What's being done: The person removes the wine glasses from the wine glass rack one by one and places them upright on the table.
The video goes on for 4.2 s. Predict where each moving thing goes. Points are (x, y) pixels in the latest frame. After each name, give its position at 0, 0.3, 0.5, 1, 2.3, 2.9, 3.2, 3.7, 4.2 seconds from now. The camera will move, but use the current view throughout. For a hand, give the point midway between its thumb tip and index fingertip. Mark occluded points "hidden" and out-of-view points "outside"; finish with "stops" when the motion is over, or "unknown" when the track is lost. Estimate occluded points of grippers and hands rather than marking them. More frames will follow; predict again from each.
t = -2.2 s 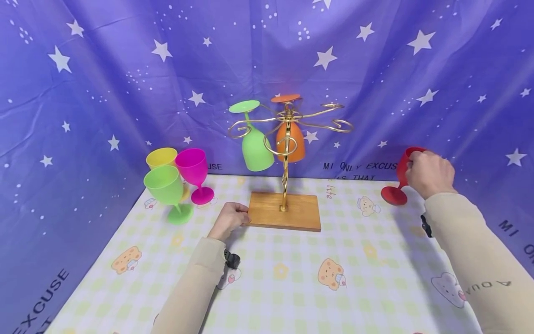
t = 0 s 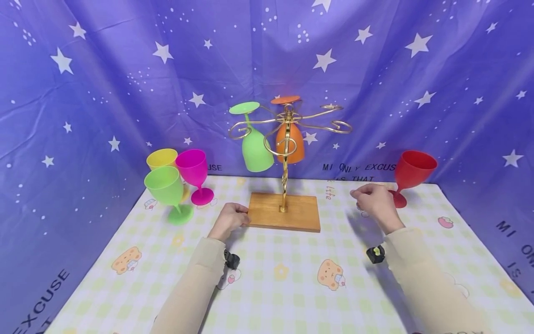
left hand: (254, 218) (254, 218) (254, 218) (254, 218) (245, 164) (233, 110) (239, 107) (244, 104) (249, 98)
right hand: (361, 194) (348, 201) (341, 204) (332, 211) (326, 218) stops

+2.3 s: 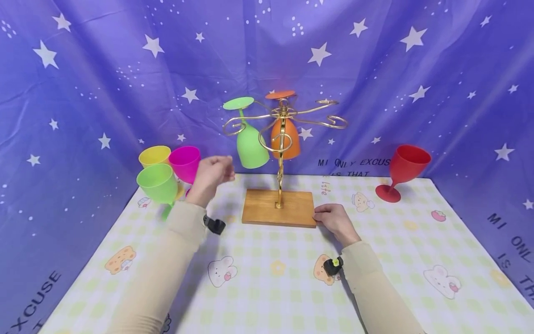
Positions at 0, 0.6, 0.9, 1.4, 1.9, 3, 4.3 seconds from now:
green plastic wine glass: (249, 141) (249, 141) (253, 141) (252, 137) (253, 133) (244, 150) (247, 169)
left hand: (239, 160) (227, 106) (233, 103) (238, 99) (243, 93) (240, 108) (235, 127)

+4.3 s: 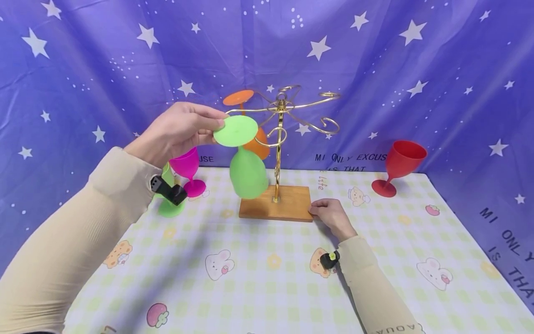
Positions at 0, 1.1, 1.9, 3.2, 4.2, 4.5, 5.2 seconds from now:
green plastic wine glass: (245, 165) (265, 202) (277, 202) (342, 197) (362, 168) (362, 168) (370, 165)
left hand: (235, 122) (239, 172) (240, 185) (250, 207) stops
right hand: (317, 208) (317, 208) (312, 205) (371, 192) (384, 159) stops

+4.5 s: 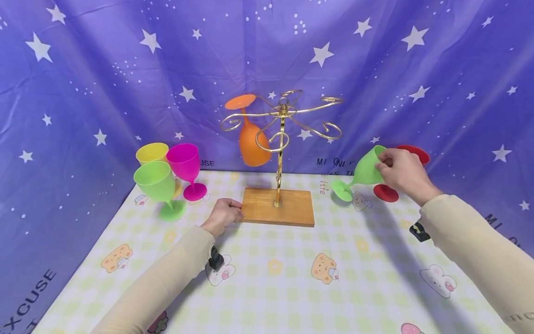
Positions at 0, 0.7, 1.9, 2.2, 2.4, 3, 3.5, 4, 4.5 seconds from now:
right hand: (386, 162) (390, 162) (377, 163) (378, 161) (375, 167) (350, 188) (330, 202) (320, 209) (317, 211)

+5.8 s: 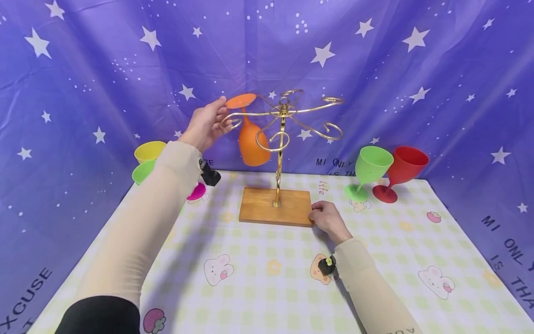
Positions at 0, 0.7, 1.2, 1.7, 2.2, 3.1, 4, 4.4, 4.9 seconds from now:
orange plastic wine glass: (252, 138) (241, 136) (249, 129) (252, 126) (244, 133) (247, 142) (239, 164) (236, 175) (244, 196)
left hand: (233, 102) (235, 94) (242, 89) (248, 85) (239, 92) (241, 100) (223, 124) (216, 137) (225, 164)

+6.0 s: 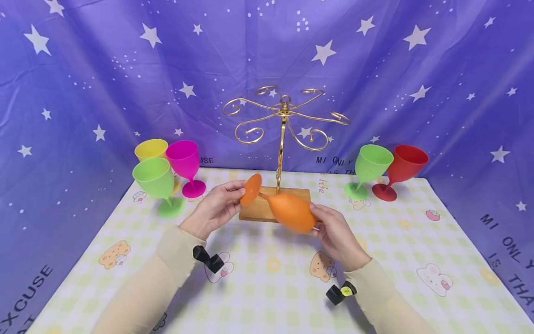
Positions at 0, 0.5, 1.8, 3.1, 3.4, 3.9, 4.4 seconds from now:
orange plastic wine glass: (285, 207) (295, 214) (372, 199) (398, 188) stops
left hand: (254, 187) (258, 204) (248, 210) stops
right hand: (314, 208) (328, 212) (395, 194) (413, 189) (412, 187) stops

